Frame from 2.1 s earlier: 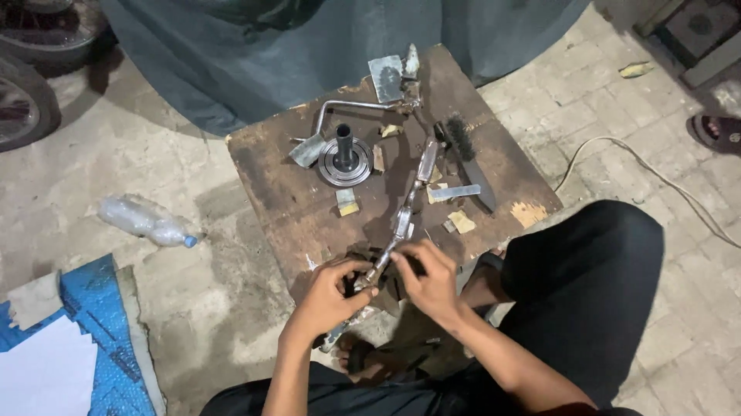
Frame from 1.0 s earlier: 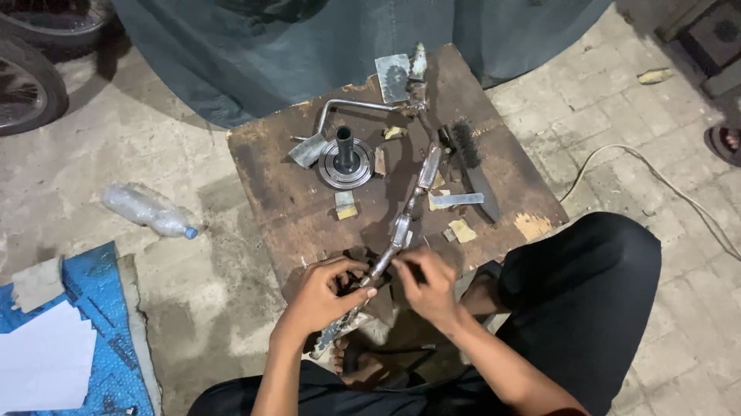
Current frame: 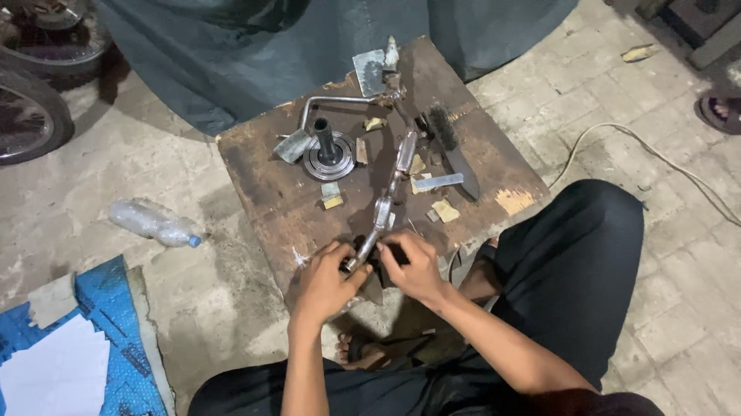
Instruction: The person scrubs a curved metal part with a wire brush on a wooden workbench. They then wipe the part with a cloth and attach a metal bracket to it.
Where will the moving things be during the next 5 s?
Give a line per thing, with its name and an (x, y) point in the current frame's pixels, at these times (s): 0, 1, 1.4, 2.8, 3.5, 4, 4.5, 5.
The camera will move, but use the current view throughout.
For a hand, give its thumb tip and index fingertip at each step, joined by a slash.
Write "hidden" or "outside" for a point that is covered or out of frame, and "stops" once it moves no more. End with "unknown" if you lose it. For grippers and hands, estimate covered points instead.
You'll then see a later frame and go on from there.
small dark sandpaper piece: (379, 250) (377, 281) (366, 283) (378, 278) (419, 273) (446, 282) (452, 276) (462, 275)
left hand: (370, 272)/(359, 264) (382, 283)/(381, 275) (345, 268)/(348, 263) (363, 270)/(372, 265) (410, 272)/(407, 266) (435, 294)/(433, 283) (449, 274)/(451, 275) (457, 273)/(462, 273)
right hand: (381, 243)/(382, 244) (384, 280)/(380, 274) (373, 302)/(372, 282) (376, 303)/(379, 278) (424, 278)/(424, 272) (453, 280)/(460, 286) (451, 266)/(454, 279) (467, 269)/(470, 281)

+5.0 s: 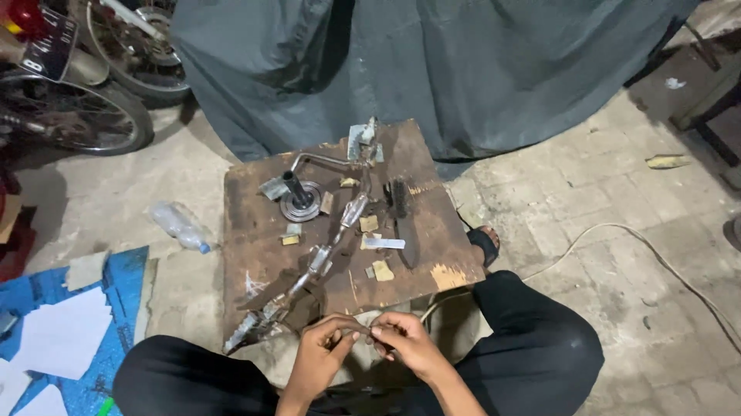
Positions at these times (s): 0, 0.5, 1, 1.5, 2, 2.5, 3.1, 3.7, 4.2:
curved metal footrest bar: (324, 252) (324, 252) (324, 252) (334, 237) (337, 253) (327, 243) (339, 250) (341, 250) (351, 252)
small dark sandpaper piece: (365, 332) (346, 298) (329, 240) (354, 223) (374, 203) (342, 247) hidden hidden hidden
left hand: (357, 328)/(367, 330) (330, 305)/(336, 303) (326, 250)/(332, 239) (318, 242)/(321, 230) (320, 273)/(323, 249) (284, 279)/(301, 251) (277, 296)/(318, 257) (283, 292)/(311, 264) (297, 386)/(299, 368)
right hand: (372, 327)/(372, 339) (357, 300)/(358, 295) (331, 246)/(329, 246) (362, 226)/(352, 219) (372, 210)/(378, 209) (353, 251)/(341, 247) (321, 227)/(343, 236) (331, 221)/(345, 237) (336, 220)/(349, 238)

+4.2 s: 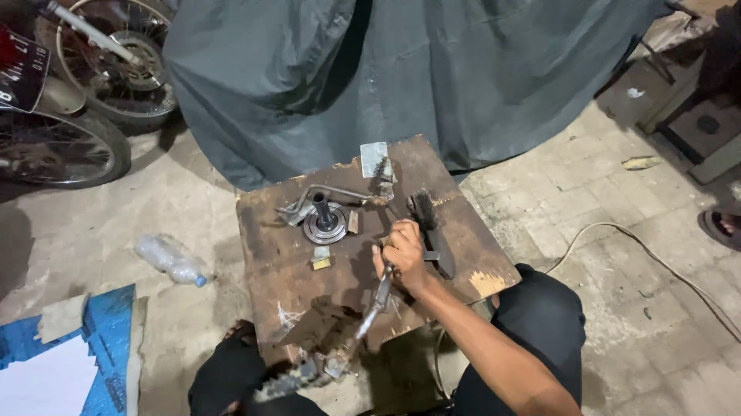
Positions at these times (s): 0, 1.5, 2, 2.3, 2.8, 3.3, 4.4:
curved metal footrest bar: (388, 275) (387, 154) (315, 149) (313, 173) (262, 211) (181, 253) (153, 219)
small dark sandpaper piece: hidden hidden hidden hidden hidden (363, 297) (354, 250)
left hand: outside/(324, 404) (319, 370)/(336, 353) (328, 128)/(309, 112) (298, 126)/(296, 151) (236, 195)/(245, 213) (224, 267)/(238, 272) (234, 236)/(197, 202)
right hand: (376, 244)/(389, 261) (368, 146)/(372, 151) (319, 175)/(310, 165) (357, 179)/(365, 179) (418, 296)/(426, 282) (364, 309)/(369, 295) (354, 263)/(355, 259)

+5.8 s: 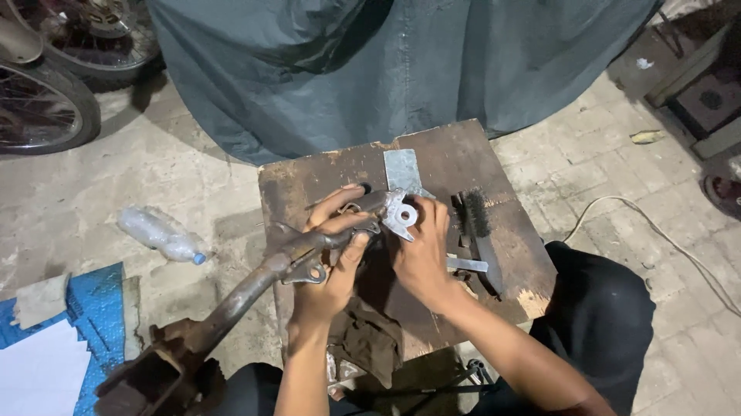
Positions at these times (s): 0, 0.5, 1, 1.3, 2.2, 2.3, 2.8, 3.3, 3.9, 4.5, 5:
curved metal footrest bar: (307, 245) (298, 240) (316, 249) (316, 251) (293, 235) (290, 233) (287, 242) (273, 234) (268, 235) (283, 257) (246, 241)
left hand: (364, 229)/(369, 216) (361, 225)/(364, 213) (373, 235)/(376, 218) (376, 234)/(379, 217) (377, 229)/(368, 210) (374, 219)/(370, 214) (371, 239)/(366, 231) (349, 224)/(370, 212) (330, 216)/(325, 224) (354, 227)/(352, 211) (305, 225)/(315, 225)
right hand: (393, 228)/(396, 223) (394, 234)/(387, 223) (390, 231)/(393, 221) (397, 236)/(396, 227) (395, 227)/(395, 228) (393, 223)/(395, 228) (391, 225)/(396, 223) (391, 220)/(386, 202) (393, 225)/(384, 203) (400, 227)/(392, 205) (392, 220)/(385, 195)

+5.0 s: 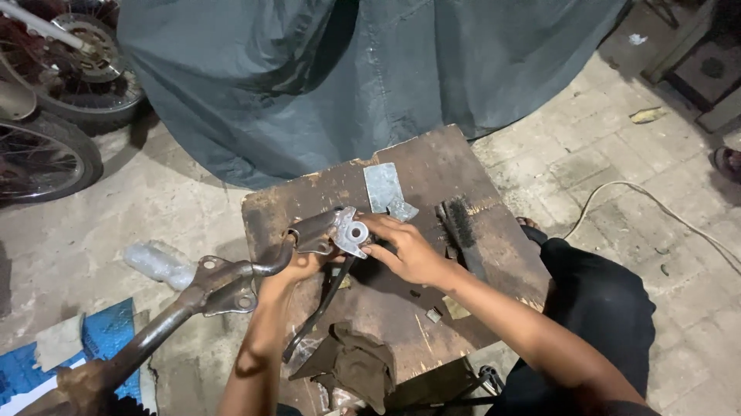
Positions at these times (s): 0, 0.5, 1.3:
left hand: (296, 249)/(306, 249) (310, 229)/(308, 231) (318, 240)/(318, 237)

